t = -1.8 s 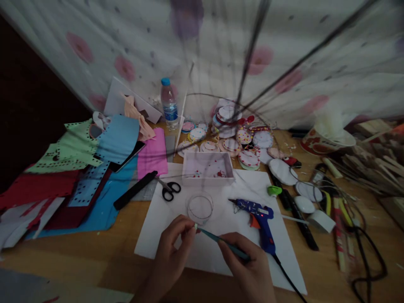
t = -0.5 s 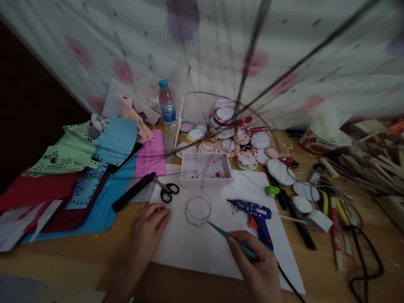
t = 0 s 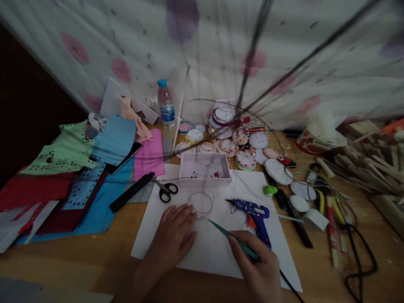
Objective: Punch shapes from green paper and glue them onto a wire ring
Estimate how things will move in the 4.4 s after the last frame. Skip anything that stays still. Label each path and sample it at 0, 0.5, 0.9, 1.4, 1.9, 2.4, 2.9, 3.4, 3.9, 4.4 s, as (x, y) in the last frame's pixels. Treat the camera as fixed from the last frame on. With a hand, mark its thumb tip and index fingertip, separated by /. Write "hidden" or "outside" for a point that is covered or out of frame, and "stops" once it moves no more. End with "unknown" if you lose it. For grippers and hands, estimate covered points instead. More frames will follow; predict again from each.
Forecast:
teal tweezers: (232, 239) (206, 239) (191, 249) (190, 248) (194, 254) (194, 254) (195, 252) (195, 253) (195, 253) (198, 242)
blue hot glue gun: (254, 215) (254, 215) (254, 215) (254, 214) (244, 223) (245, 221) (243, 221) (243, 222) (242, 221) (270, 203)
left hand: (193, 231)/(202, 216) (205, 235)/(210, 252) (193, 226)/(195, 251) (197, 226)/(195, 250) (203, 235)/(198, 260) (202, 237)/(197, 259) (202, 237)/(197, 260) (202, 238)/(196, 259) (202, 239)/(197, 260) (200, 229)/(207, 247)
right hand: (229, 236)/(227, 240) (215, 249)/(208, 241) (223, 249)/(217, 242) (246, 219)/(260, 222) (236, 232)/(251, 226) (240, 231)/(254, 228) (238, 231)/(253, 229) (238, 232)/(252, 228) (237, 231)/(251, 228) (254, 213)/(271, 209)

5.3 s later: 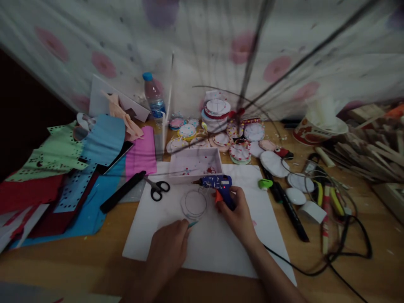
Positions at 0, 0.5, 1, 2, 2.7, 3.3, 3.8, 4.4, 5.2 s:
teal tweezers: (189, 226) (188, 222) (188, 221) (188, 220) (187, 226) (191, 238) (172, 248) (151, 221) hidden
blue hot glue gun: (220, 184) (214, 186) (213, 187) (213, 187) (208, 190) (209, 190) (208, 189) (213, 185) (252, 179)
left hand: (186, 228)/(187, 236) (187, 226)/(189, 229) (187, 224)/(188, 230) (186, 220)/(185, 237) (186, 228)/(185, 230) (186, 240)/(197, 216) (172, 249)/(179, 229) (150, 225)/(156, 217) (169, 189)/(174, 184)
right hand: (219, 200)/(226, 192) (214, 201)/(220, 193) (214, 202)/(219, 193) (214, 203)/(219, 193) (209, 204)/(214, 195) (210, 204)/(214, 195) (209, 204)/(215, 197) (214, 200)/(219, 191) (250, 183)/(251, 186)

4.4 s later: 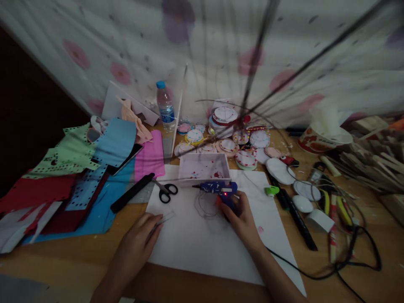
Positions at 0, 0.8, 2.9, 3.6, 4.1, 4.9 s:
teal tweezers: (160, 221) hidden hidden (202, 238) (207, 242) (197, 235)
blue hot glue gun: (222, 189) (260, 184) (246, 182) (239, 194) (232, 198) (232, 196)
left hand: (160, 226)/(165, 218) (181, 191)/(185, 186) unknown
right hand: (223, 203)/(228, 194) (259, 188)/(259, 191) (247, 188)/(244, 188) (226, 209)/(233, 202) (219, 220)/(220, 212) (219, 215)/(222, 211)

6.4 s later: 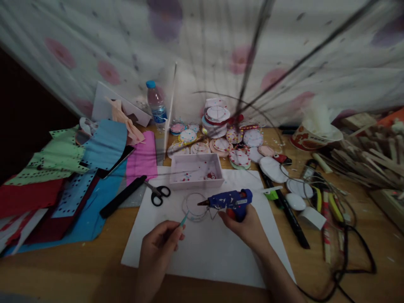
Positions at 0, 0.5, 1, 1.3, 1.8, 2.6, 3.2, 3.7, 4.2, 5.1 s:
teal tweezers: (178, 229) (178, 230) (179, 231) (179, 231) (178, 231) (189, 243) (202, 258) (236, 241) (227, 227) (225, 229)
blue hot glue gun: (232, 202) (229, 205) (228, 205) (228, 204) (228, 205) (259, 198) (257, 200) stops
left hand: (182, 226)/(183, 229) (183, 228)/(185, 231) (185, 229)/(186, 231) (184, 229)/(185, 230) (184, 229)/(185, 232) (192, 241)/(193, 247) (209, 240)/(209, 248) (208, 231)/(216, 248) (194, 244)/(203, 229) (192, 237)/(202, 229)
right hand: (220, 212)/(231, 215) (226, 217)/(233, 220) (227, 216)/(228, 215) (226, 216)/(227, 214) (227, 216)/(227, 216) (254, 202)/(263, 206) (209, 252)/(204, 253) (227, 231)/(232, 246) (219, 221)/(223, 224) (217, 224)/(221, 227)

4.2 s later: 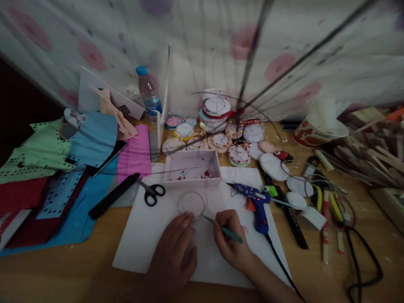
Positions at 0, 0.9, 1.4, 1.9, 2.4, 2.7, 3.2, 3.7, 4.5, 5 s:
teal tweezers: (224, 230) (221, 232) (220, 232) (215, 246) (219, 238) (217, 238) (217, 238) (222, 236) (239, 226) (183, 247)
left hand: (189, 247)/(198, 232) (187, 240)/(198, 232) (187, 238)/(197, 233) (186, 238)/(197, 233) (185, 238)/(197, 233) (186, 238)/(196, 234) (186, 240)/(197, 235) (186, 240)/(197, 236) (176, 252)/(188, 250) (132, 236)/(136, 234)
right hand: (216, 223)/(220, 227) (213, 227)/(218, 231) (213, 226)/(217, 230) (210, 233)/(208, 243) (214, 231)/(214, 239) (213, 232)/(212, 238) (212, 232)/(213, 239) (215, 230)/(216, 235) (232, 221)/(233, 221) (178, 242)/(173, 244)

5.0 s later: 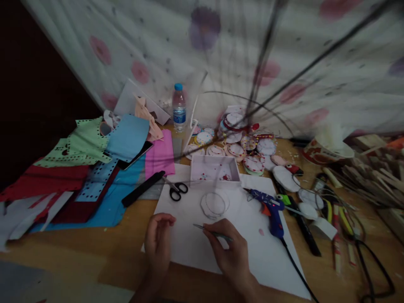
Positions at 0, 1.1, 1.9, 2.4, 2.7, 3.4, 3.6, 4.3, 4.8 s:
teal tweezers: (215, 233) (249, 244) (252, 241) (251, 243) (251, 243) (258, 251) (250, 261) (198, 240) (198, 243)
left hand: (166, 220)/(169, 220) (215, 226)/(215, 237) (213, 232)/(215, 241) (215, 237)/(218, 245) (215, 236)/(218, 245) (201, 231)/(211, 216) (203, 231)/(211, 233) (204, 218)/(203, 238) (205, 221)/(203, 239)
right hand: (209, 229)/(206, 229) (240, 242)/(241, 238) (245, 237)/(245, 236) (245, 240)/(244, 239) (246, 241)/(245, 240) (250, 250)/(248, 247) (245, 261)/(239, 253) (268, 211)/(283, 215) (265, 212)/(280, 211)

